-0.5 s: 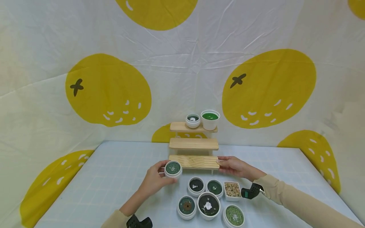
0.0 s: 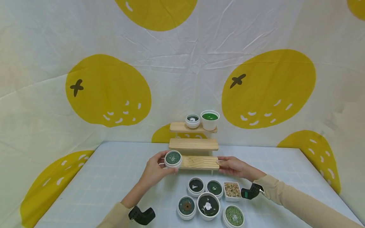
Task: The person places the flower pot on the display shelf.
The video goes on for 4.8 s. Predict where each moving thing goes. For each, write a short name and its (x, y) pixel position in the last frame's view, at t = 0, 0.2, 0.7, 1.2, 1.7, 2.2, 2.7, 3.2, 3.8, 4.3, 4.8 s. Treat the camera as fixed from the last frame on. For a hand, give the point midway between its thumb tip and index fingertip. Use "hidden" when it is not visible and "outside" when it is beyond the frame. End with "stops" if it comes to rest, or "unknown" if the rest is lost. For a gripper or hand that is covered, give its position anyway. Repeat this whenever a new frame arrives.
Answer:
small white pot with green filling: (173, 159) (173, 155) (174, 144) (175, 131) (176, 124) (176, 121) stops
left hand: (173, 161) (173, 157) (173, 146) (175, 133) (175, 126) (176, 123) (176, 123) (176, 122) (177, 121) (174, 124) (169, 132)

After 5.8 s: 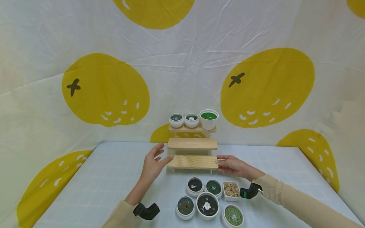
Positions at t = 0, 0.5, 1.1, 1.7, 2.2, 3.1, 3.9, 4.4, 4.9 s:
left hand: (166, 150) (171, 162) (173, 178) (173, 189) (178, 201) (186, 207) (187, 211) stops

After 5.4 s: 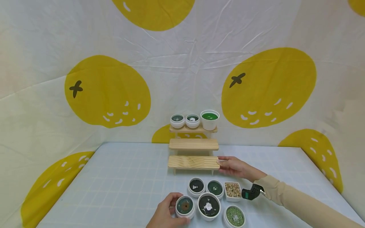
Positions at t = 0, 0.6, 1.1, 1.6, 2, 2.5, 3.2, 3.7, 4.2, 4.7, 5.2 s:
small white pot with brown-centered green filling: (185, 206) (187, 206) (188, 197) (192, 186) (196, 175) (200, 162) (206, 146) (208, 141) stops
left hand: (186, 210) (188, 208) (189, 200) (193, 190) (197, 178) (201, 164) (207, 147) (209, 141) stops

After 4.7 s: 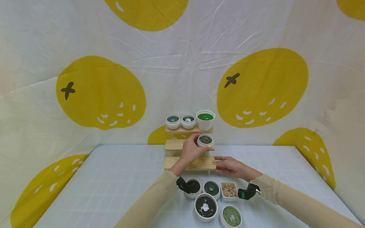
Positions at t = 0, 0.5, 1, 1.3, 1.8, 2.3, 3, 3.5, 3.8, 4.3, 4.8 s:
left hand: (206, 141) (206, 140) (205, 139) (204, 140) (199, 141) (195, 149) (189, 167) (187, 181) (187, 188) (187, 194) (188, 191)

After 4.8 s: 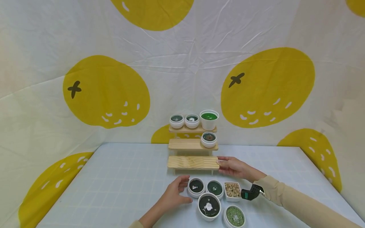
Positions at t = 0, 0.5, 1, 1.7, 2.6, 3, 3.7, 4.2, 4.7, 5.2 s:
small white pot with black filling: (196, 187) (196, 187) (196, 187) (196, 187) (195, 188) (195, 190) (191, 187) (192, 180) (194, 173) (196, 161)
left hand: (191, 190) (193, 189) (194, 188) (196, 189) (196, 191) (196, 193) (192, 190) (193, 184) (195, 175) (197, 163)

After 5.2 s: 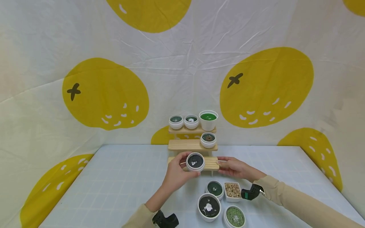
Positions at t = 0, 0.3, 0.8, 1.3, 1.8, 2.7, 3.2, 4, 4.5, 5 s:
small white pot with black filling: (195, 162) (195, 155) (192, 146) (192, 141) stops
left hand: (196, 164) (195, 156) (192, 147) (192, 142) (193, 141) (192, 140) (190, 141) (190, 151) (196, 173) (202, 192)

